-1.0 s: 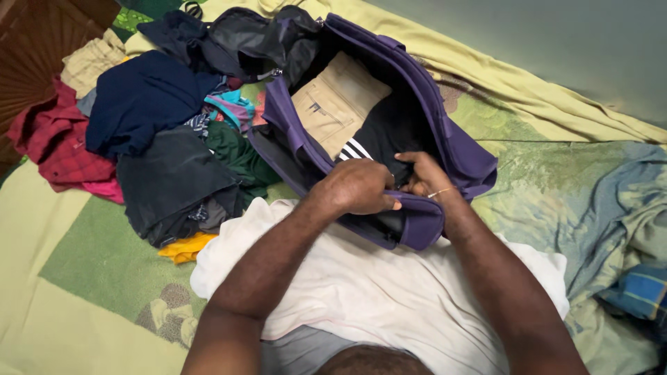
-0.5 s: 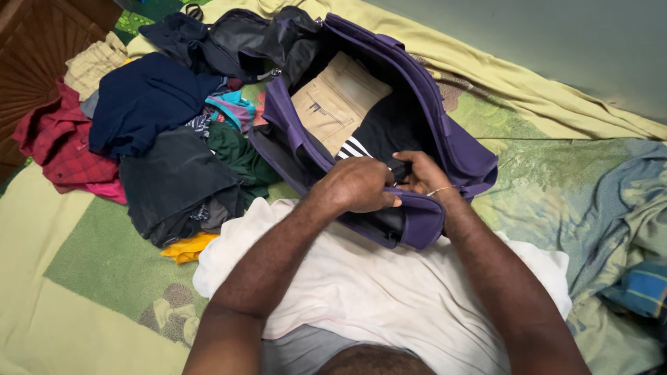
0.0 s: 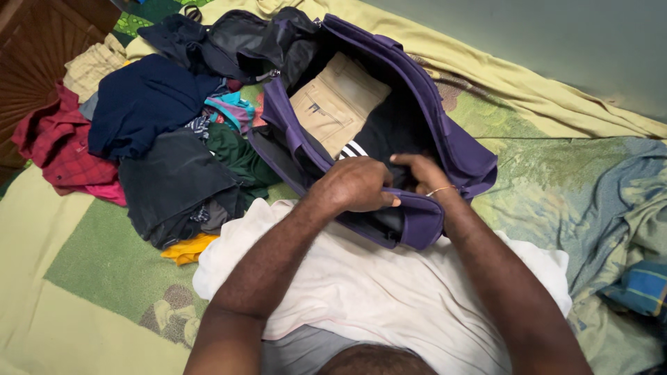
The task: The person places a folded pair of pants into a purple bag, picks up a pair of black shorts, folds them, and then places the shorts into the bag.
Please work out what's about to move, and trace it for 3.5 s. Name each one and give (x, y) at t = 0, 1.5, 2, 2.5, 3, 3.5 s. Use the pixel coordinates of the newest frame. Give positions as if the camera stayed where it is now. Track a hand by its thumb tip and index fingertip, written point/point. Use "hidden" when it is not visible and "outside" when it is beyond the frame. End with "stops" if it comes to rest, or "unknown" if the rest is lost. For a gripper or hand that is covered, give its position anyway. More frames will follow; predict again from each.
purple duffel bag: (373, 130) (374, 131) (371, 127) (371, 125) (375, 120) (307, 64)
black shorts with white stripes: (384, 139) (392, 141) (391, 138) (391, 138) (391, 138) (347, 45)
left hand: (395, 205)/(383, 191) (398, 198)/(388, 182) (410, 212)/(405, 192) (296, 92)/(266, 68) (285, 79)/(279, 93) (182, 16)/(196, 24)
right hand: (395, 155)/(394, 159) (415, 140)/(410, 142) (500, 134)/(525, 94) (438, 153)/(471, 125) (473, 125)/(478, 120) (429, 21)/(432, 6)

